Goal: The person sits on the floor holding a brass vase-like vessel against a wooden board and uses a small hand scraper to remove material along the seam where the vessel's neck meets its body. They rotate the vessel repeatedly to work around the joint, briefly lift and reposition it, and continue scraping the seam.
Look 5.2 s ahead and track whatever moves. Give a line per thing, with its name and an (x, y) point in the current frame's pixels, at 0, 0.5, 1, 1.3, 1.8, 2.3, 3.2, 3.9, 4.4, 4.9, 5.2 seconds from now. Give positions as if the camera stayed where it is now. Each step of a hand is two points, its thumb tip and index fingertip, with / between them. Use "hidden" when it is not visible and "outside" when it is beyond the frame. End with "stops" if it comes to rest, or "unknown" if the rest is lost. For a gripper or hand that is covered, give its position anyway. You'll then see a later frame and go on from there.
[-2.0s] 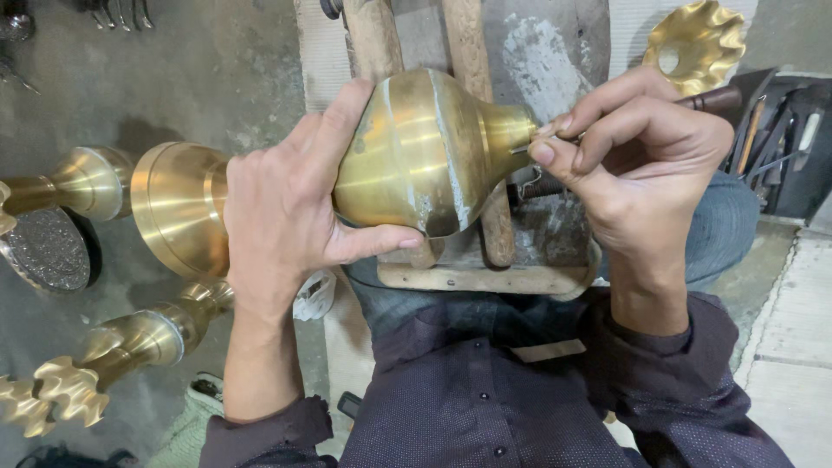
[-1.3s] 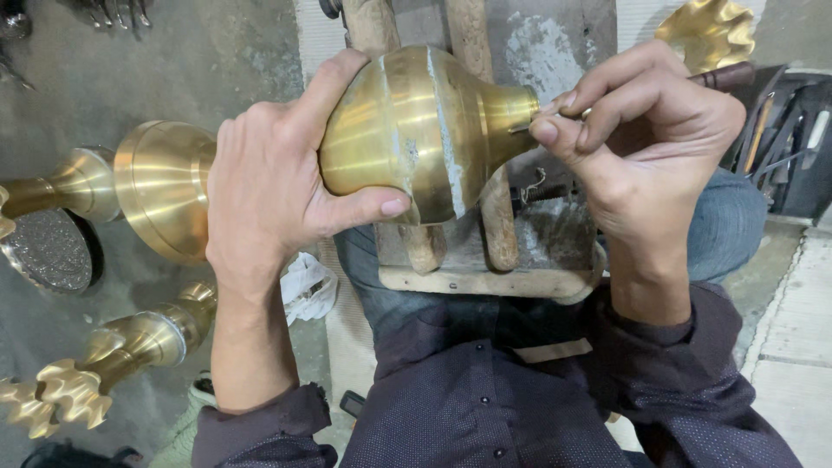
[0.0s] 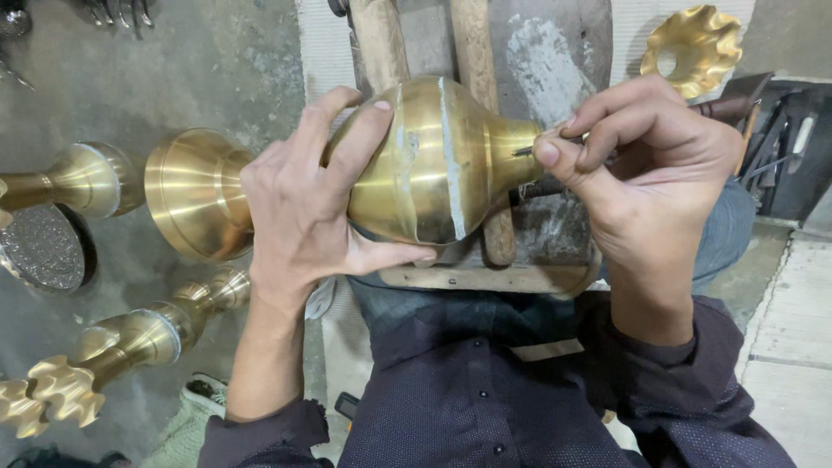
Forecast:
brass vase with bulbous body and plain narrow neck: (383, 165) (382, 160) (378, 154) (377, 152) (373, 143) (369, 133) (366, 118) (381, 158) (381, 158) (395, 187) (397, 190)
hand scraper with brown wooden handle: (630, 129) (635, 108) (631, 104) (631, 100) (630, 98) (628, 92) (630, 93) (624, 108) (628, 110) (640, 155) (634, 156)
left hand: (444, 253)/(381, 107) (450, 237)/(378, 93) (453, 231)/(376, 74) (448, 228)/(377, 65) (441, 222)/(373, 59) (432, 207)/(373, 54) (429, 176)/(376, 44) (441, 251)/(367, 69) (449, 231)/(381, 69) (459, 269)/(396, 122) (455, 266)/(397, 135)
right hand: (543, 137)/(577, 155) (545, 122)/(582, 146) (544, 120)/(579, 144) (542, 117)/(581, 137) (541, 114)/(578, 139) (540, 108)/(579, 132) (540, 107)/(576, 130) (540, 123)/(575, 133) (544, 129)/(578, 149) (557, 152)/(605, 140) (550, 158)/(599, 135)

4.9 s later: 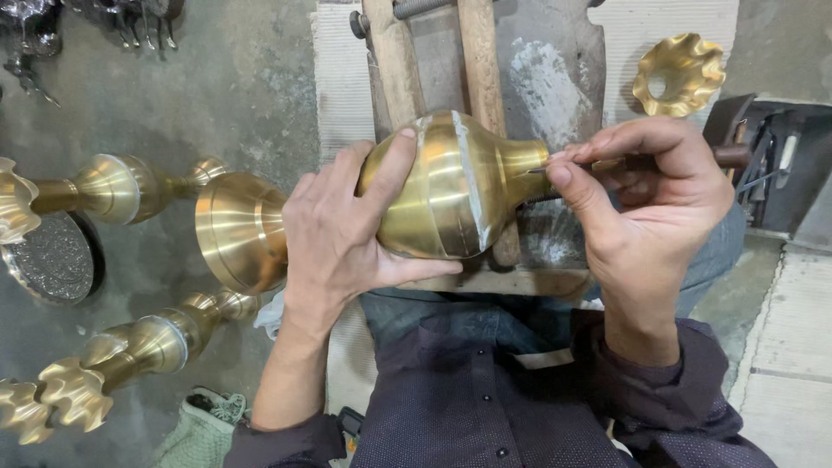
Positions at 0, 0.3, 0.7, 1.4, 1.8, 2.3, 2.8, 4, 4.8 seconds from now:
brass vase with bulbous body and plain narrow neck: (406, 194) (407, 197) (407, 198) (423, 228) (433, 235) (444, 246) (445, 236) (406, 196) (397, 202)
hand scraper with brown wooden handle: (634, 162) (629, 163) (616, 161) (628, 202) (632, 217) (643, 255) (685, 192) (598, 161) (599, 173)
left hand: (465, 274)/(409, 133) (461, 271)/(409, 145) (462, 274)/(409, 148) (436, 258)/(400, 203) (403, 271)/(408, 217) (422, 266)/(428, 263) (424, 270)/(427, 248) (374, 229)/(424, 166) (417, 267)/(406, 158)
right hand: (558, 161)/(602, 149) (551, 166)/(596, 145) (538, 166)/(597, 126) (562, 211)/(596, 211) (571, 233)/(606, 228) (581, 263)/(612, 223) (587, 202)/(613, 170) (528, 175)/(560, 127) (526, 180)/(559, 143)

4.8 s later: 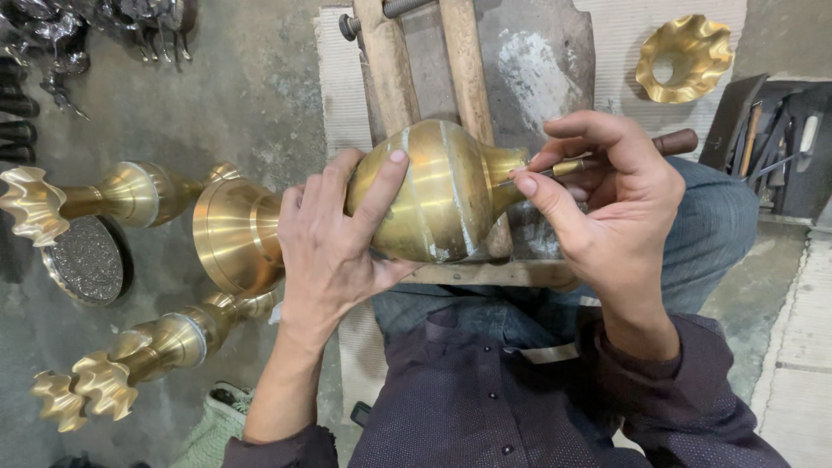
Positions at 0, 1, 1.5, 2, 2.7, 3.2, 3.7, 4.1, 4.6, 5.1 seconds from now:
hand scraper with brown wooden handle: (594, 161) (600, 166) (601, 166) (601, 166) (605, 172) (602, 170) (642, 173) (629, 172) (614, 175) (605, 171)
left hand: (419, 262)/(400, 153) (440, 248)/(397, 150) (442, 247)/(398, 149) (439, 248)/(398, 149) (438, 249)/(399, 161) (443, 246)/(398, 158) (433, 251)/(398, 158) (434, 250)/(398, 156) (433, 253)/(397, 155) (428, 255)/(395, 153)
right hand: (521, 171)/(552, 133) (526, 176)/(570, 172) (527, 169)/(578, 162) (526, 169)/(578, 159) (531, 179)/(585, 153) (526, 175)/(577, 152) (587, 166)/(645, 164) (560, 170)/(615, 165) (532, 175)/(589, 148) (531, 175)/(574, 150)

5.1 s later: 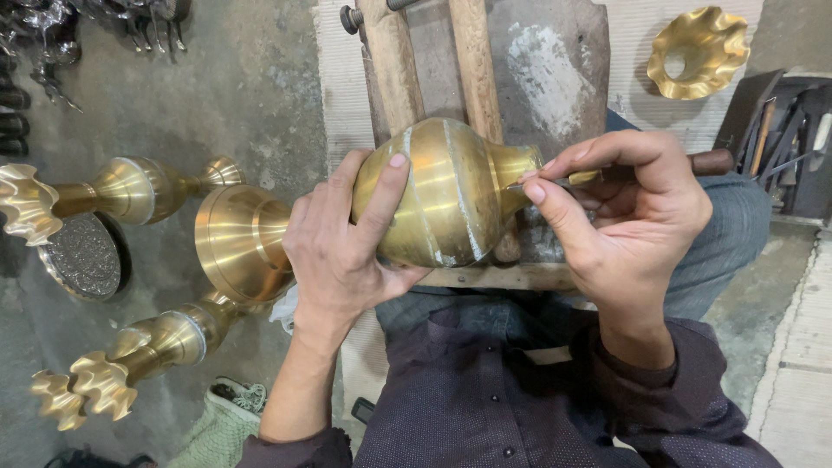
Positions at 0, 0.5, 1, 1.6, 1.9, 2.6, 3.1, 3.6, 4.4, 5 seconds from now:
brass vase with bulbous body and plain narrow neck: (398, 200) (397, 201) (396, 201) (395, 200) (394, 197) (390, 191) (387, 182) (384, 177) (379, 165) (374, 153)
hand scraper with brown wooden handle: (618, 174) (615, 173) (612, 174) (611, 172) (610, 169) (608, 156) (607, 144) (606, 141) (603, 128) (602, 122)
left hand: (431, 256)/(399, 154) (447, 248)/(400, 158) (443, 249)/(399, 157) (446, 252)/(398, 154) (445, 252)/(395, 150) (434, 255)/(388, 129) (443, 238)/(385, 109) (436, 244)/(381, 99) (439, 237)/(380, 83) (436, 232)/(388, 66)
right hand: (540, 176)/(586, 152) (537, 177)/(579, 160) (535, 175)/(572, 161) (535, 173)/(571, 171) (530, 171)/(569, 172) (529, 160)/(567, 167) (527, 155)/(567, 172) (522, 156)/(567, 177) (522, 138)/(569, 166) (520, 137)/(571, 161)

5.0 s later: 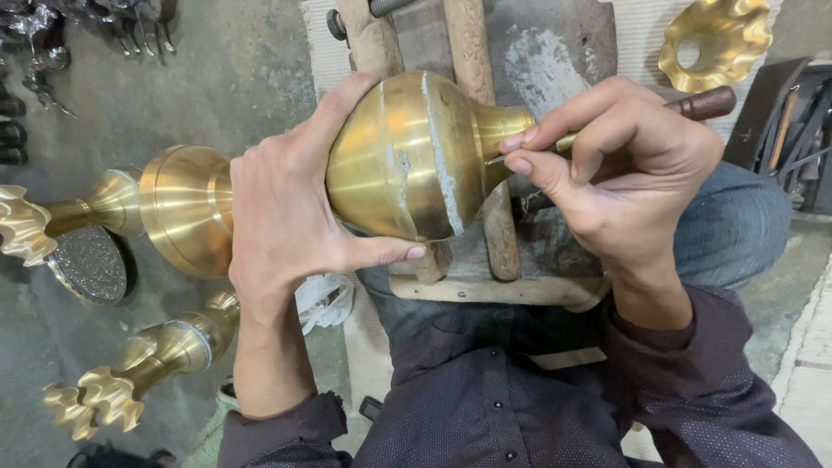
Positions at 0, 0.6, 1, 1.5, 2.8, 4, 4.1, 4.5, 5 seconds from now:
brass vase with bulbous body and plain narrow neck: (365, 168) (360, 153) (357, 140) (376, 173) (372, 164) (364, 148) (363, 145) (362, 141) (359, 132)
hand scraper with brown wooden handle: (608, 131) (607, 118) (606, 105) (617, 123) (613, 125) (614, 126) (613, 122) stops
left hand: (434, 247)/(377, 75) (419, 239)/(373, 62) (426, 225)/(325, 66) (440, 263)/(345, 96) (445, 232)/(362, 89) (425, 198)/(361, 76) (423, 197)/(362, 76) (418, 184)/(362, 68) (414, 166)/(364, 63)
right hand: (520, 147)/(575, 173) (515, 131)/(569, 159) (516, 123)/(574, 147) (536, 138)/(595, 126) (534, 141)/(597, 141) (522, 135)/(592, 148) (524, 134)/(595, 142) stops

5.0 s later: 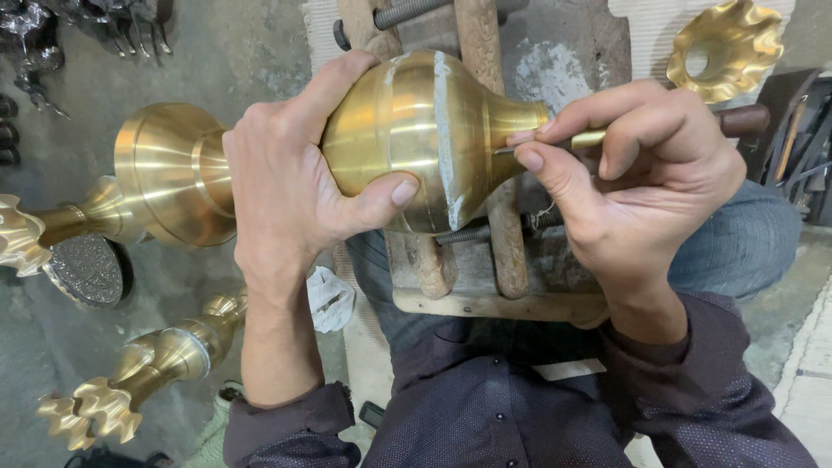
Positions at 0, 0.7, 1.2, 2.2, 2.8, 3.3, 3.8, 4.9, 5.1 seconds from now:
brass vase with bulbous body and plain narrow neck: (364, 146) (360, 137) (360, 134) (375, 164) (371, 153) (364, 143) (361, 134) (359, 121) (367, 152)
hand scraper with brown wooden handle: (629, 135) (628, 130) (627, 127) (623, 131) (624, 127) (622, 119) (619, 110) (620, 92) (628, 115)
left hand: (421, 182)/(369, 74) (420, 157)/(379, 55) (402, 177)/(330, 40) (454, 249)/(366, 102) (449, 235)/(357, 78) (445, 223)/(356, 60) (436, 210)/(354, 50) (430, 191)/(338, 47) (415, 208)/(360, 74)
right hand: (532, 142)/(608, 157) (533, 137)/(605, 158) (529, 128)/(600, 156) (528, 137)/(597, 162) (529, 137)/(600, 163) (524, 131)/(596, 160) (522, 124)/(597, 152) (528, 107)/(602, 122) (539, 129)/(602, 149)

